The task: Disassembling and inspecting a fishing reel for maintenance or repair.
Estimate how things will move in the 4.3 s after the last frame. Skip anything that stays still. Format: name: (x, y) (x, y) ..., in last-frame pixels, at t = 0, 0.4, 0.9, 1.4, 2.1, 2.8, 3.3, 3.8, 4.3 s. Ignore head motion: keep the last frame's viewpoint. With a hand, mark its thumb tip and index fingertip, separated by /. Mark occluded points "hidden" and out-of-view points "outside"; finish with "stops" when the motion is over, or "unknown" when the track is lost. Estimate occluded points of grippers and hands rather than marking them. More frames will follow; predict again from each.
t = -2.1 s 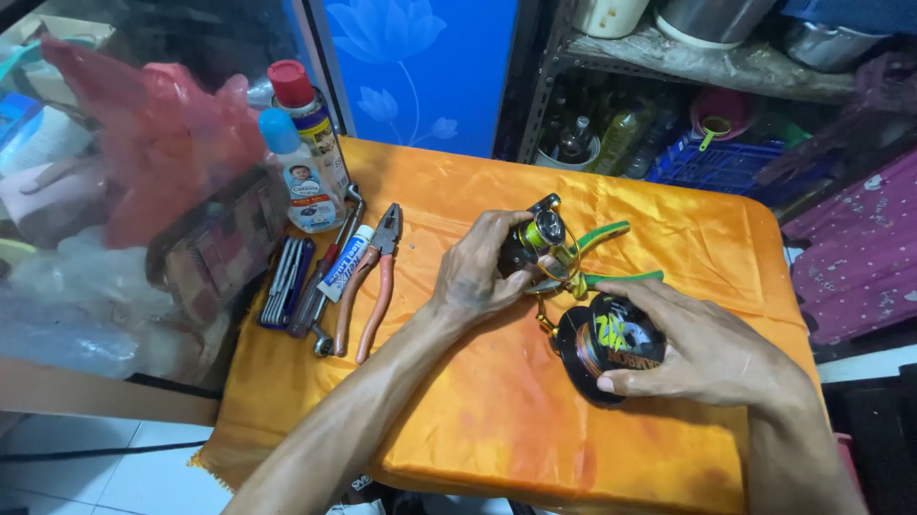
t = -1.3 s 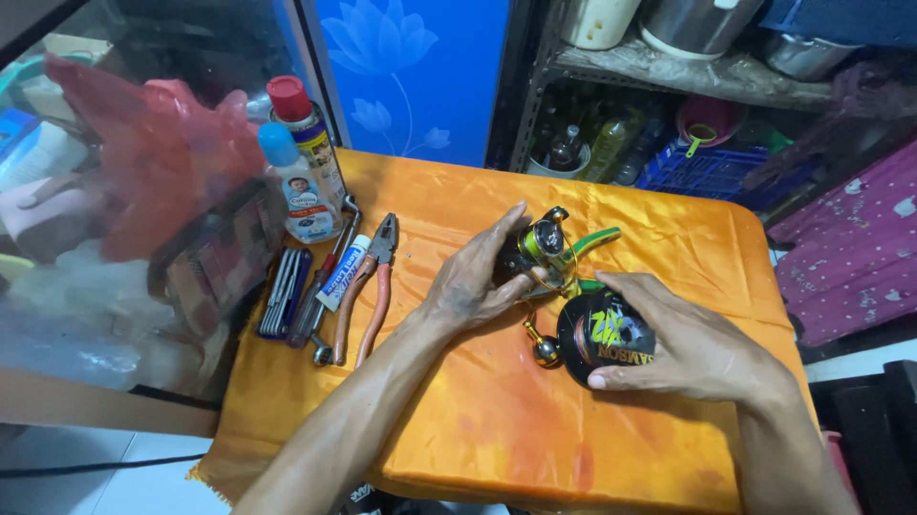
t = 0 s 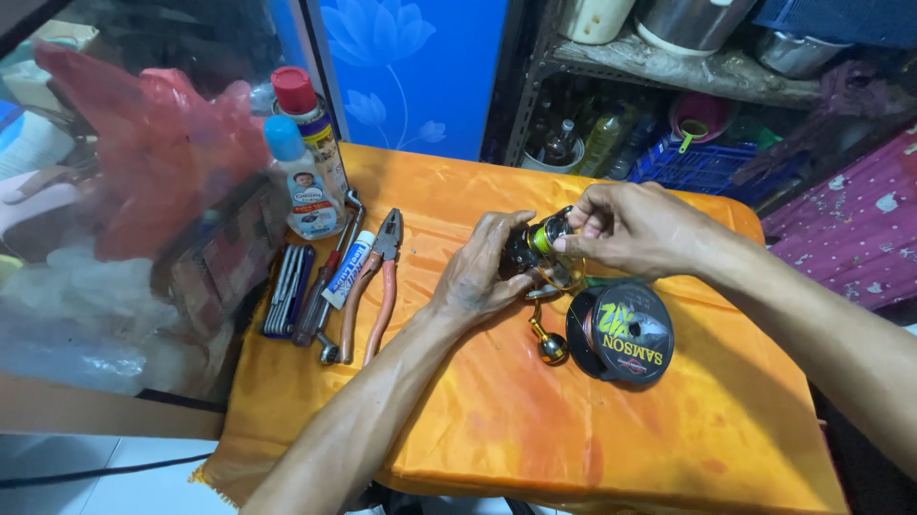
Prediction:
black Samson fishing line spool: (622, 333) (622, 333) (622, 333) (622, 333) (622, 333) (622, 333) (622, 333) (622, 333) (631, 353)
right hand: (568, 250)/(578, 231) (572, 251)/(569, 231) (564, 239)/(572, 217) (561, 268)/(541, 231) (563, 261)/(555, 242) (547, 252)/(554, 232) (563, 255)/(544, 218) (613, 332)/(603, 222) (632, 407)/(600, 302)

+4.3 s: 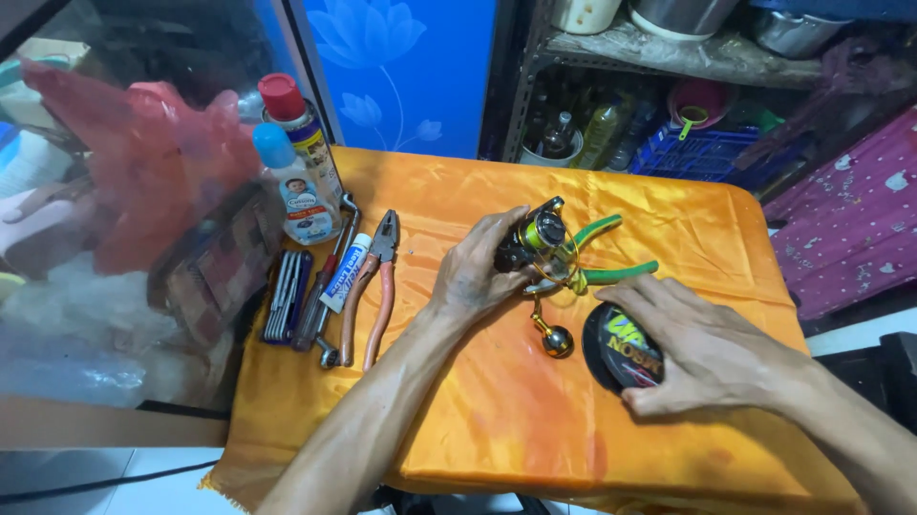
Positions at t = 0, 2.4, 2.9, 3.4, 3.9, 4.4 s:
black spinning reel body with gold handle: (516, 252) (497, 236) stops
black Samson fishing line spool: (629, 348) hidden hidden (826, 324) (643, 347) (592, 339)
metal reel spool with yellow-green line: (537, 233) (505, 227) stops
small black drag knob: (550, 227) (508, 225) stops
left hand: (542, 267)/(526, 209) (503, 261)/(519, 203) (514, 262)/(504, 207) (516, 259)/(506, 215) stops

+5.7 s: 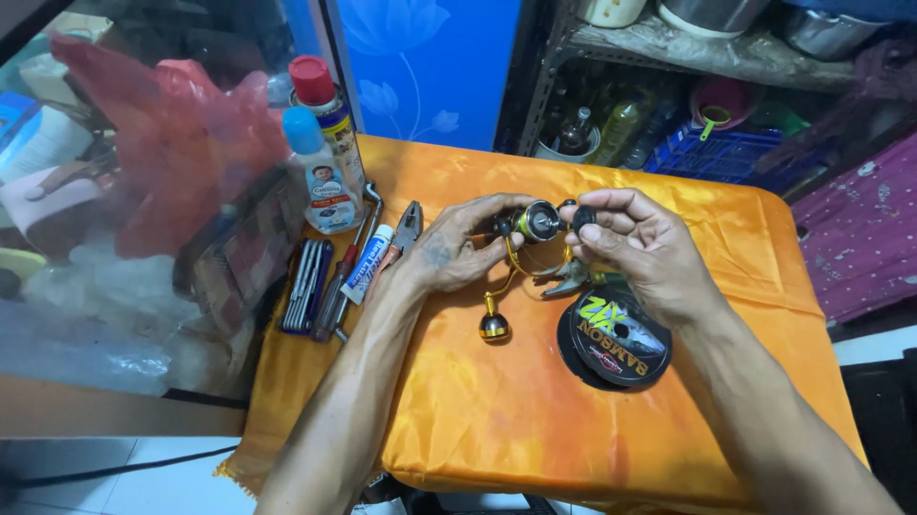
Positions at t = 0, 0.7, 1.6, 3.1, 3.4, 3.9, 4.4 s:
black spinning reel body with gold handle: (513, 229) (504, 227) (521, 226) (534, 227) (534, 227) (529, 232) (526, 235)
metal reel spool with yellow-green line: (537, 222) (533, 221) (628, 231) (603, 254) (597, 258) (582, 272) (582, 269)
small black drag knob: (585, 219) hidden (660, 250) (639, 267) (636, 268) (628, 273) hidden
left hand: (522, 236)/(536, 194) (527, 261)/(523, 182) (529, 256)/(531, 191) (536, 238)/(536, 217) (535, 237)/(537, 218) (528, 240)/(532, 224) (525, 249)/(527, 229)
right hand: (585, 232)/(584, 200) (531, 244)/(533, 201) (599, 257)/(609, 199) (590, 273)/(595, 225) (592, 277)/(594, 230) (584, 289)/(584, 243) (592, 282)/(579, 236)

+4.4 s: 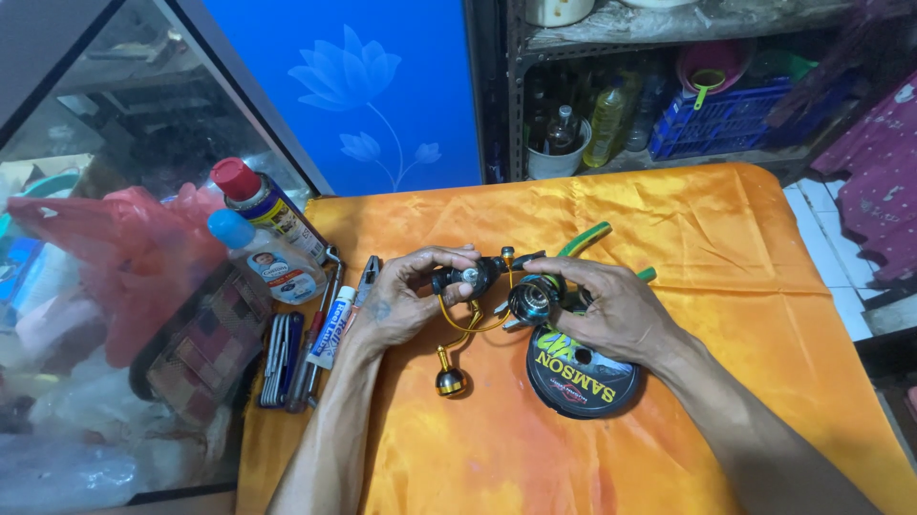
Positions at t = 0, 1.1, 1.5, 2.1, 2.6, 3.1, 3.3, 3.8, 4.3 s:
metal reel spool with yellow-green line: (534, 299) (546, 287) (536, 292) (533, 287) (533, 291) (553, 277) (575, 261) (567, 263) (553, 270)
small black drag knob: hidden hidden hidden hidden hidden (617, 276) (640, 274) (626, 282) (618, 286)
left hand: (472, 290)/(472, 268) (472, 292)/(475, 266) (472, 293)/(470, 266) (478, 298)/(472, 259) (478, 298)/(472, 255) (480, 305)/(467, 236) (478, 304)/(466, 245) (468, 286)/(460, 279) (468, 289)/(435, 257)
right hand: (547, 310)/(525, 266) (560, 299)/(536, 265) (563, 291)/(531, 266) (548, 302)/(541, 272) (544, 308)/(540, 277) (568, 304)/(563, 262) (593, 292)/(593, 247) (581, 293)/(582, 253) (562, 296)/(565, 249)

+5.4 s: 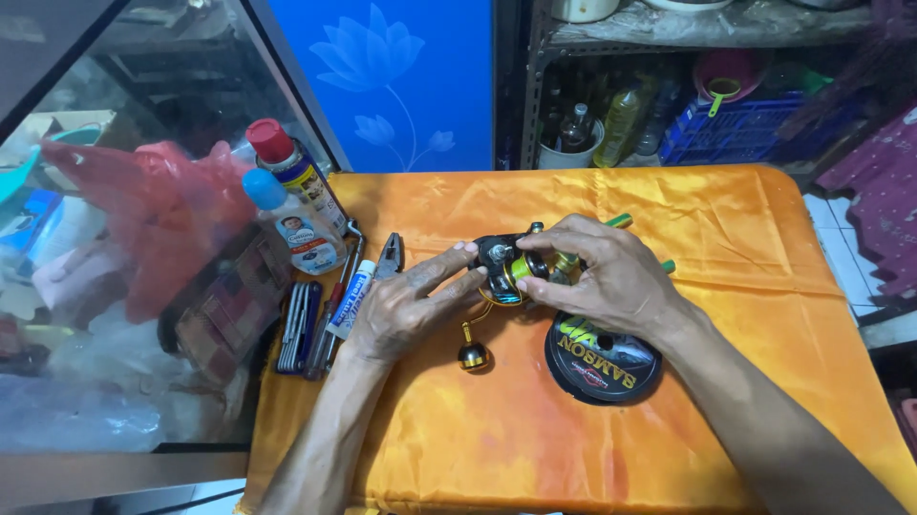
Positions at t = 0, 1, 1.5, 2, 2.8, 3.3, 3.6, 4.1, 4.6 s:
metal reel spool with yellow-green line: (517, 272) (504, 294) (514, 323) stops
left hand: (480, 292)/(491, 276) (464, 296)/(485, 282) (486, 282)/(490, 242) (497, 263)/(495, 242) (497, 267)/(496, 248) (498, 266)/(496, 245) (501, 267)/(493, 247) (499, 266)/(495, 239) (497, 267)/(480, 227)
right hand: (524, 283)/(523, 246) (511, 280)/(504, 271) (515, 269)/(503, 229) (516, 261)/(499, 240) (514, 265)/(503, 248) (514, 260)/(502, 247) (512, 260)/(502, 249) (514, 258)/(502, 243) (515, 245)/(489, 242)

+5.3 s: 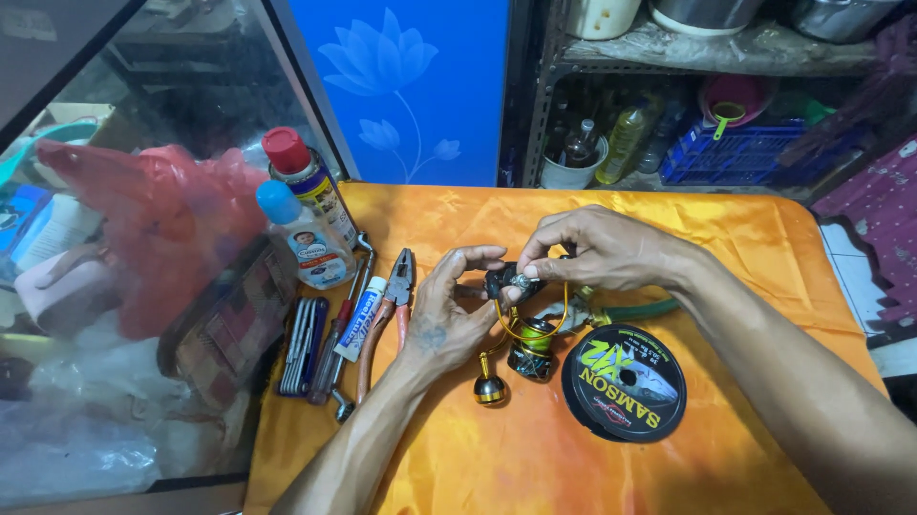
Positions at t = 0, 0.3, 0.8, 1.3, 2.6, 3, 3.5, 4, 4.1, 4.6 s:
left hand: (519, 293)/(501, 252) (518, 292)/(503, 252) (517, 292)/(503, 254) (517, 293)/(504, 257) (505, 284)/(513, 272) (507, 284)/(506, 277) (499, 280)/(503, 275) (501, 281)/(503, 279) (501, 283)/(504, 279) (494, 304)/(510, 269)
right hand: (523, 270)/(523, 279) (530, 267)/(528, 276) (530, 268)/(532, 276) (531, 266)/(530, 273) (531, 262)/(528, 261) (524, 278)/(516, 272) (526, 275)/(515, 271) (526, 267)/(518, 270) (526, 268)/(518, 271) (543, 255)/(533, 261)

